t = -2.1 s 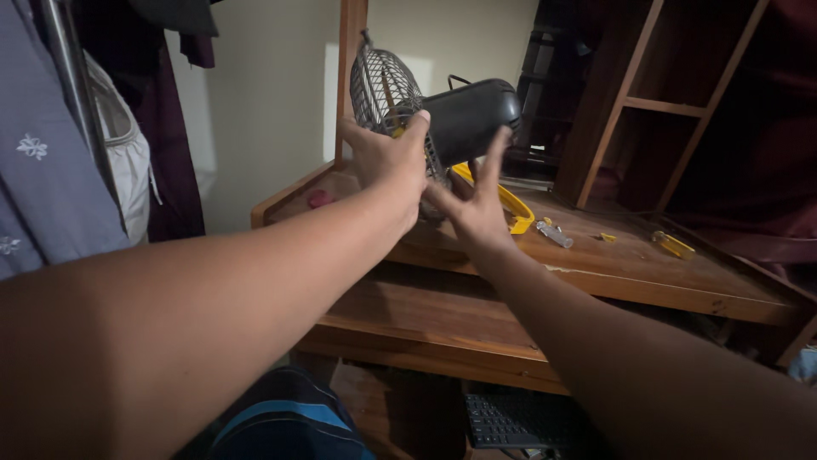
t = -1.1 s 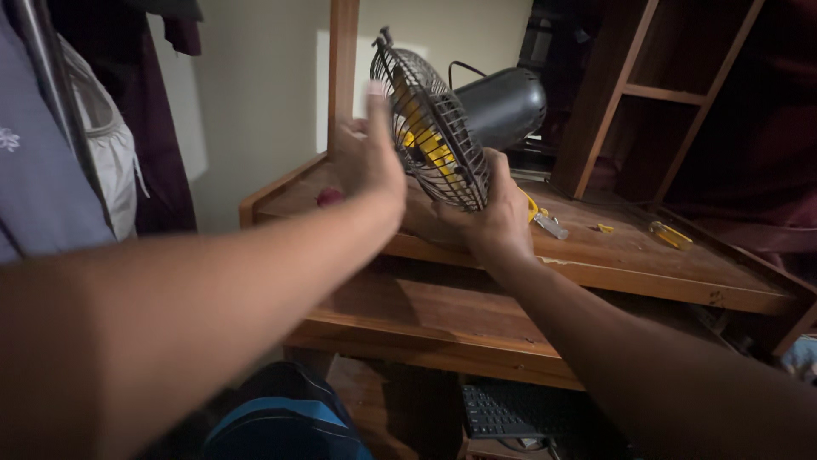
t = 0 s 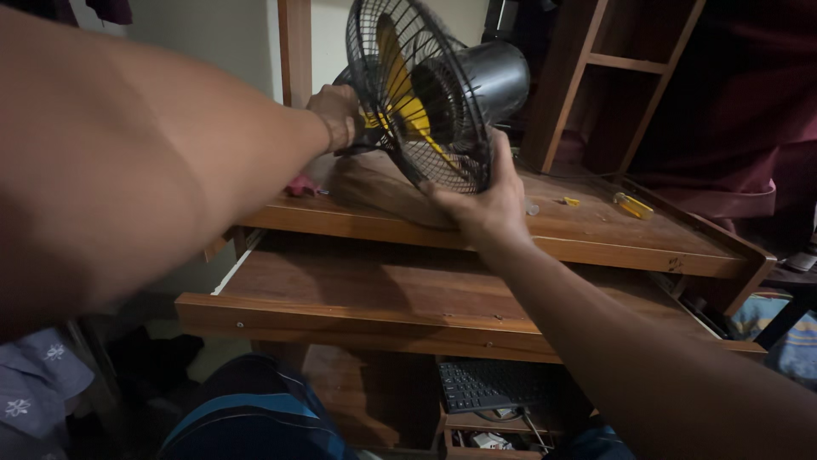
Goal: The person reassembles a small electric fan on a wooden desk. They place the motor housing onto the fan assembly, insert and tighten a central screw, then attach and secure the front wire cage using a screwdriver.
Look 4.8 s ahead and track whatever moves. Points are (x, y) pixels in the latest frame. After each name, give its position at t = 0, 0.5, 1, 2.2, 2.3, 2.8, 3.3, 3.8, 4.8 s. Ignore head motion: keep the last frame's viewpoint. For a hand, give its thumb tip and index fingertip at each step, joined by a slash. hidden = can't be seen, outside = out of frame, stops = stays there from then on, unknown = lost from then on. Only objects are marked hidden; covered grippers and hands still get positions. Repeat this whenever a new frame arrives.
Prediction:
black electric fan with yellow blades: (428, 97) (464, 76) (475, 64) (466, 79) (467, 77) (438, 65) (430, 77) (435, 78) (436, 73)
left hand: (358, 118)/(359, 129) (376, 101)/(366, 100) (393, 154)/(397, 165) (401, 163)/(401, 168) (385, 157)/(396, 169) (390, 188)/(394, 188) (382, 125)/(384, 135) (372, 76)/(386, 99) (362, 57)/(382, 80)
right hand: (422, 189)/(469, 140) (451, 137)/(498, 96) (467, 114)/(499, 76) (507, 116)/(494, 100) (512, 110)/(494, 97) (490, 82)/(480, 65) (482, 107)/(448, 103) (490, 101)/(453, 106) outside

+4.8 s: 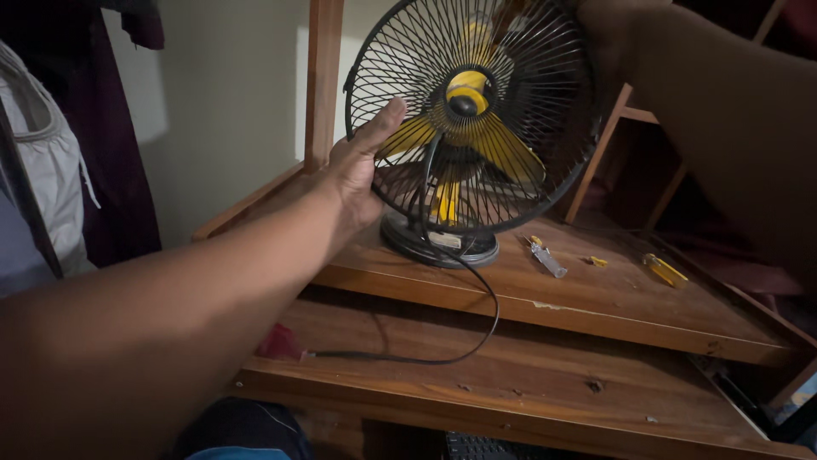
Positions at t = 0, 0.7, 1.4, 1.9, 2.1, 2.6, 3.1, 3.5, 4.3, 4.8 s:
left hand: (396, 105)/(411, 119) (401, 110)/(409, 125) (397, 112)/(410, 125) (403, 117)/(411, 128) (402, 118)/(413, 131) (400, 120)/(406, 131) (402, 115)/(407, 123) (406, 128)/(405, 123) (402, 129)/(400, 133) (400, 130)/(402, 133)
right hand: outside/(523, 2) outside outside (521, 4)/outside outside outside (508, 3)/outside outside outside outside

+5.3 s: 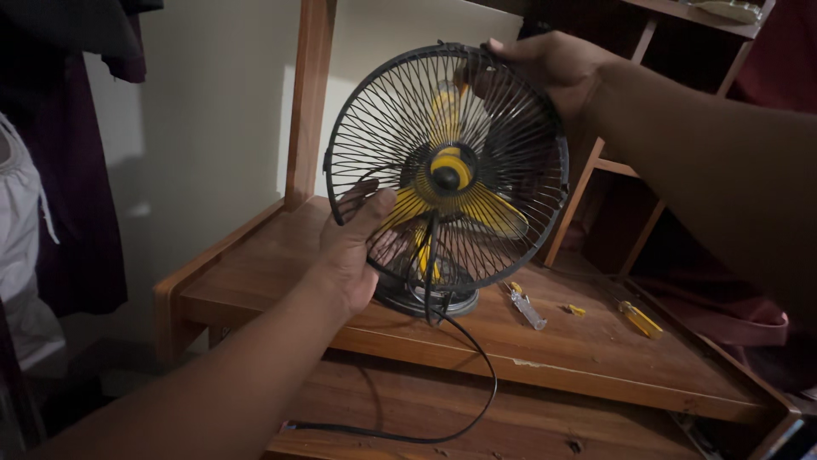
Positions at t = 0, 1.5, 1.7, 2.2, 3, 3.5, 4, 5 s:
black electric fan with yellow blades: (444, 180) (453, 192) (458, 193) (460, 182) (452, 177) (454, 176) (450, 180) (451, 181)
left hand: (394, 193)/(393, 190) (430, 330)/(430, 304) (428, 322)/(429, 304) (432, 303)/(426, 293) (432, 299)/(428, 271) (435, 299)/(437, 279) (432, 304)/(433, 280) (428, 303)/(436, 277)
right hand: (495, 44)/(477, 60) (480, 56)/(464, 67) (484, 55)/(467, 66) (485, 46)/(469, 63) (487, 47)/(470, 55) (485, 45)/(475, 71) (477, 45)/(467, 70) (494, 56)/(476, 66)

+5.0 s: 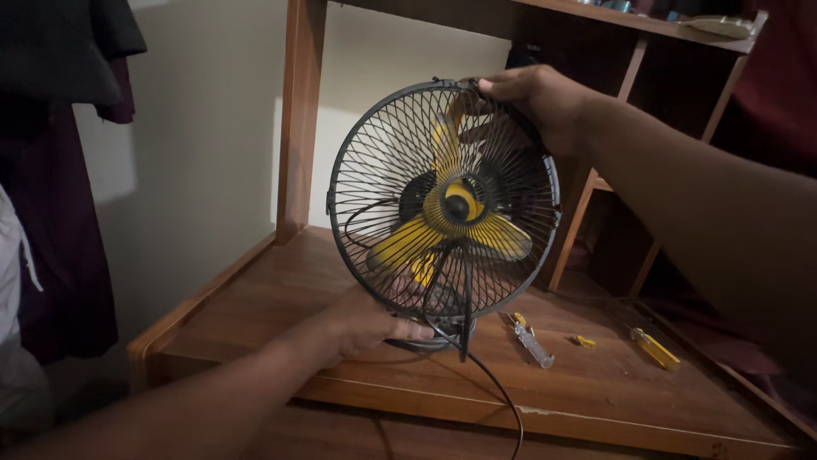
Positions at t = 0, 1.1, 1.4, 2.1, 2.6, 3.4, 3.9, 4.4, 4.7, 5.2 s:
right hand: (486, 83)/(468, 92) (535, 115)/(517, 146) (564, 179)/(533, 196) (517, 315)/(521, 308) (535, 311)/(536, 305) (524, 326)/(538, 314) (527, 301)/(528, 294) (522, 311)/(517, 305) (520, 311)/(515, 303) (542, 285)/(538, 274)

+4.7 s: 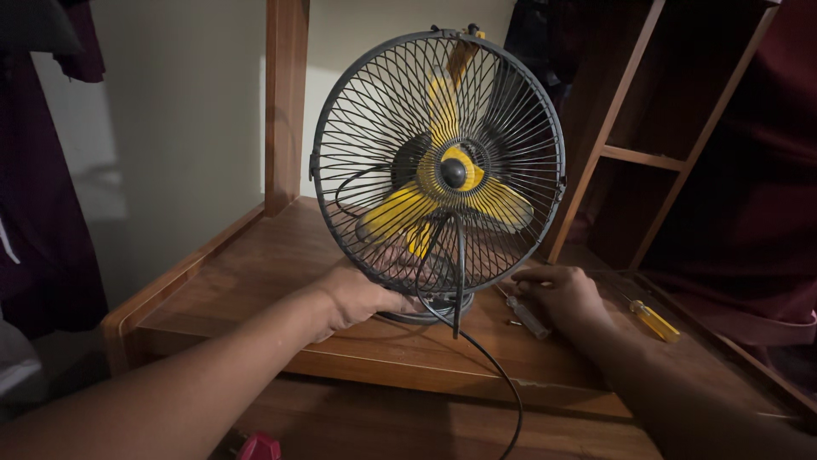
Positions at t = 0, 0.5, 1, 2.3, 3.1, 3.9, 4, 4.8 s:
small yellow plastic clip: hidden hidden (549, 32) (486, 24) (471, 28) stops
right hand: (520, 285)/(514, 276) (544, 258)/(540, 247) (569, 12)/(563, 9) (500, 34)/(503, 24) (482, 24)/(483, 35) (484, 19)/(471, 35) (480, 25)/(467, 29) (575, 162)/(550, 170)

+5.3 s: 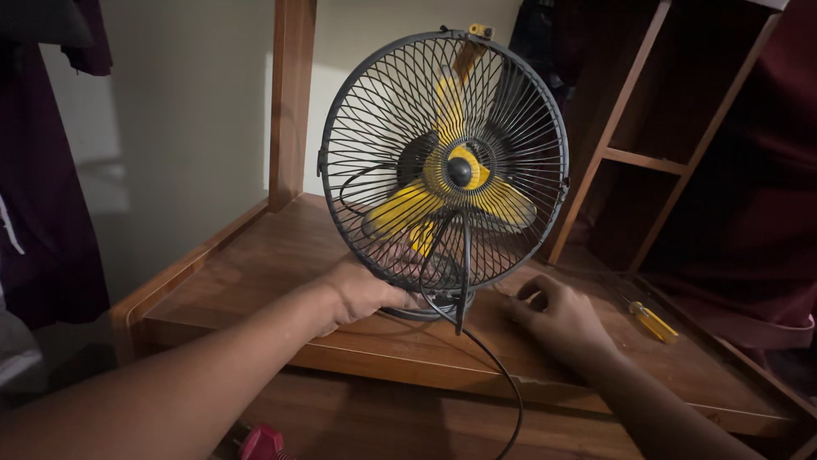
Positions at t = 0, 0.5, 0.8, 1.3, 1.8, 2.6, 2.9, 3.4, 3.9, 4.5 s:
black electric fan with yellow blades: (448, 172) (448, 172) (449, 173) (449, 172) (451, 176) (460, 175) (457, 183) (452, 188) (458, 194) (465, 194)
clear-handled screwdriver: (517, 304) (589, 213) (580, 45) outside (502, 4) outside outside (508, 6) (509, 19) (514, 24)
left hand: (420, 306)/(428, 290) (418, 308)/(425, 284) (415, 305)/(427, 286) (421, 306)/(431, 282) (423, 308)/(435, 291) (304, 123)/(326, 157) (454, 33)/(455, 41) (490, 42)/(494, 61) (486, 54)/(492, 63) (496, 52)/(495, 65)
right hand: (510, 306)/(525, 304) (591, 227)/(586, 226) (554, 65)/(554, 94) (482, 14)/(480, 27) (483, 26)/(476, 31) (490, 22)/(485, 27) (486, 29)/(481, 35) (483, 40)/(492, 55) (480, 47)/(498, 63) (495, 45)/(516, 54)

